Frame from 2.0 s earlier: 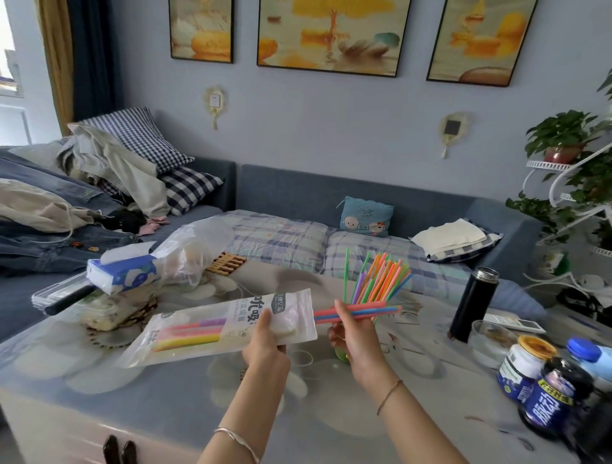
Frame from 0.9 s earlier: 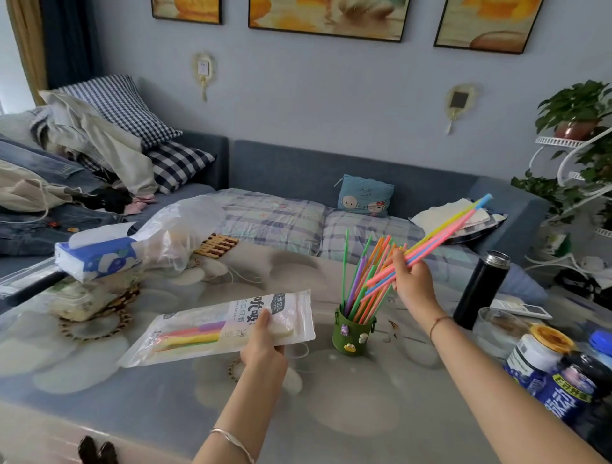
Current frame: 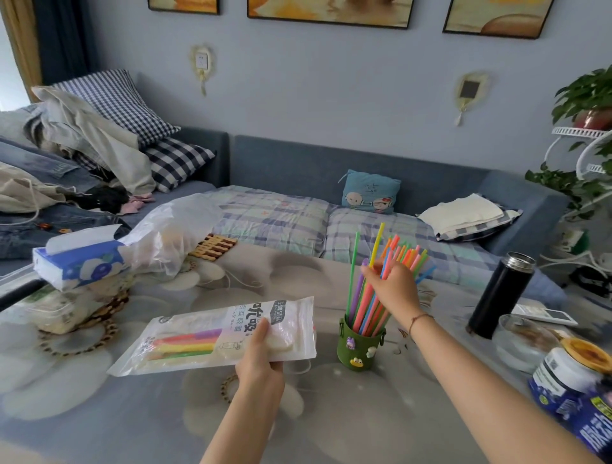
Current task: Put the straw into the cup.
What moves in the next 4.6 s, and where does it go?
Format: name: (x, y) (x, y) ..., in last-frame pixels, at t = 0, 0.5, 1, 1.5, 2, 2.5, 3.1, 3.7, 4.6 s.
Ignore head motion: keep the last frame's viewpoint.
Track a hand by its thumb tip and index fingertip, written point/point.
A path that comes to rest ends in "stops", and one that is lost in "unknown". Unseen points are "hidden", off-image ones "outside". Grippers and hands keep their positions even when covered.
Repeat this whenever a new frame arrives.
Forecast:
clear plastic straw wrapper: (219, 336) (214, 331) (207, 308) (214, 265) (170, 330) (184, 337) (195, 347) (193, 342) (159, 340)
bunch of purple and orange straws: (193, 338) (186, 332) (183, 304) (241, 277) (286, 325) (393, 315) (453, 288) (444, 265) (385, 293)
bunch of pink, red and yellow straws: hidden hidden hidden hidden (151, 345) (161, 349) (178, 358) (186, 351) (158, 347)
bunch of green and orange straws: hidden hidden hidden hidden (131, 357) (144, 360) (161, 367) (173, 357) (142, 355)
left hand: (273, 316)/(264, 319) (270, 312)/(258, 316) (275, 299)/(259, 302) (292, 295)/(276, 286) (242, 307)/(232, 313) (253, 316)/(241, 321) (257, 324)/(244, 340) (255, 325)/(241, 343) (234, 322)/(224, 334)
right hand: (362, 264)/(368, 272) (368, 253)/(386, 225) (362, 294)/(354, 287) (330, 320)/(316, 311) (389, 302)/(380, 315) (400, 288)/(381, 306) (439, 267)/(416, 294) (413, 260)/(414, 294) (376, 284)/(387, 268)

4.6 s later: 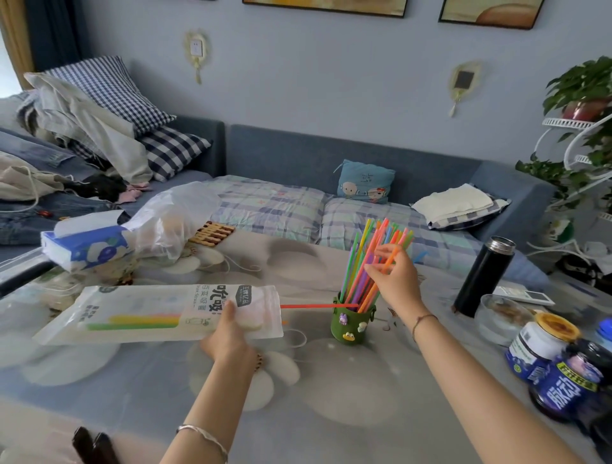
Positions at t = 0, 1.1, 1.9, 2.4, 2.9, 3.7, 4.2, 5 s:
clear plastic straw wrapper: (167, 313) (216, 266) (215, 315) (228, 315) (212, 323) (215, 318) (218, 319) (285, 238)
bunch of pink, red and yellow straws: (167, 319) (262, 303) (354, 303) (382, 287) (433, 261) (368, 269) (365, 269) hidden
bunch of green and orange straws: (153, 325) (199, 270) (191, 326) (203, 324) (193, 336) (200, 329) (202, 329) (294, 292)
left hand: (236, 297)/(226, 309) (281, 287)/(265, 281) (274, 302)/(261, 312) (266, 305)/(265, 319) (252, 311)/(250, 327) (253, 304)/(250, 318) (255, 305)/(252, 317) (316, 283)/(306, 273)
right hand: (366, 263)/(377, 249) (337, 320)/(320, 327) (362, 278)/(346, 297) (355, 278)/(342, 295) (406, 254)/(388, 270) (351, 264)/(353, 271) (353, 274)/(367, 264) (315, 342)/(301, 335)

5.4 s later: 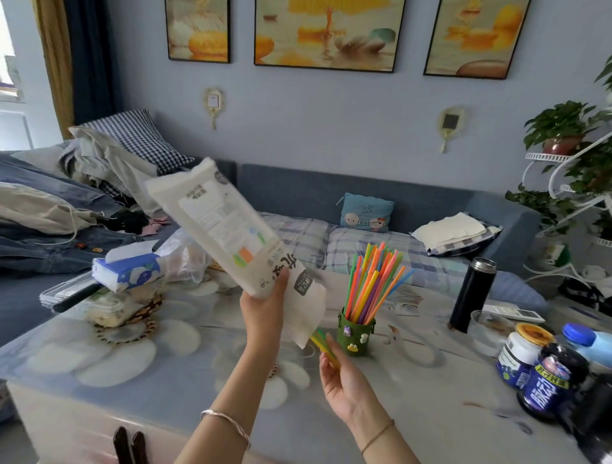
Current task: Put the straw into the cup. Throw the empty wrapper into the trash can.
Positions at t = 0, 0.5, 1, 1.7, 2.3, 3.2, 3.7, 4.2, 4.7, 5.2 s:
clear plastic straw wrapper: (241, 249) (215, 298) (228, 312) (245, 317) (252, 328) (247, 324) (248, 325) (250, 324) (245, 317) (278, 316)
bunch of green and orange straws: (285, 301) (314, 326) (326, 325) (369, 321) (388, 304) (392, 257) (371, 286) (366, 288) hidden hidden
left hand: (285, 271)/(276, 268) (261, 293)/(250, 299) (271, 305)/(262, 315) (284, 311)/(276, 321) (287, 320)/(281, 334) (282, 317)/(275, 326) (283, 319)/(275, 329) (287, 318)/(278, 325) (286, 321)/(281, 322) (259, 329)/(276, 335)
right hand: (322, 340)/(321, 343) (355, 325)/(371, 323) (344, 316)/(338, 316) (348, 305)/(347, 310) (364, 293)/(356, 312) (381, 246)/(378, 268) (360, 264)/(364, 280) (359, 260)/(371, 230) (327, 328)/(340, 306) (335, 348)/(331, 345)

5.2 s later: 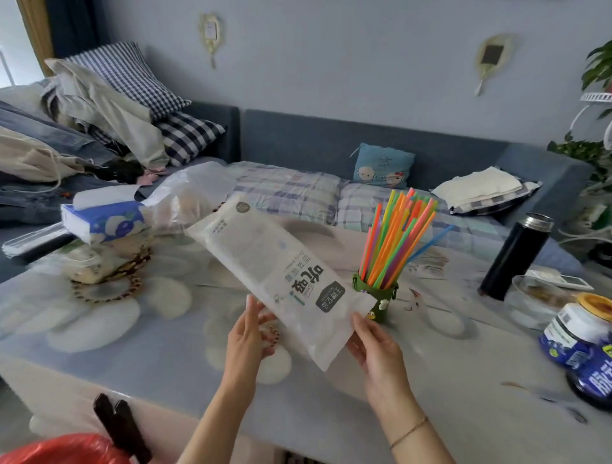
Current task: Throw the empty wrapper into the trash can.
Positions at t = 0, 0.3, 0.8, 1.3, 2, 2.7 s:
clear plastic straw wrapper: (279, 277) (264, 270) (313, 273) (290, 288) (36, 364) outside
left hand: (254, 293)/(277, 300) (247, 295)/(263, 290) (291, 314)/(303, 319) (275, 313)/(280, 309) (43, 382)/(39, 369) outside
right hand: (350, 318)/(346, 314) (335, 339)/(337, 343) (359, 314)/(355, 293) (328, 319)/(328, 314) (205, 368)/(215, 336) (129, 439)/(132, 416)

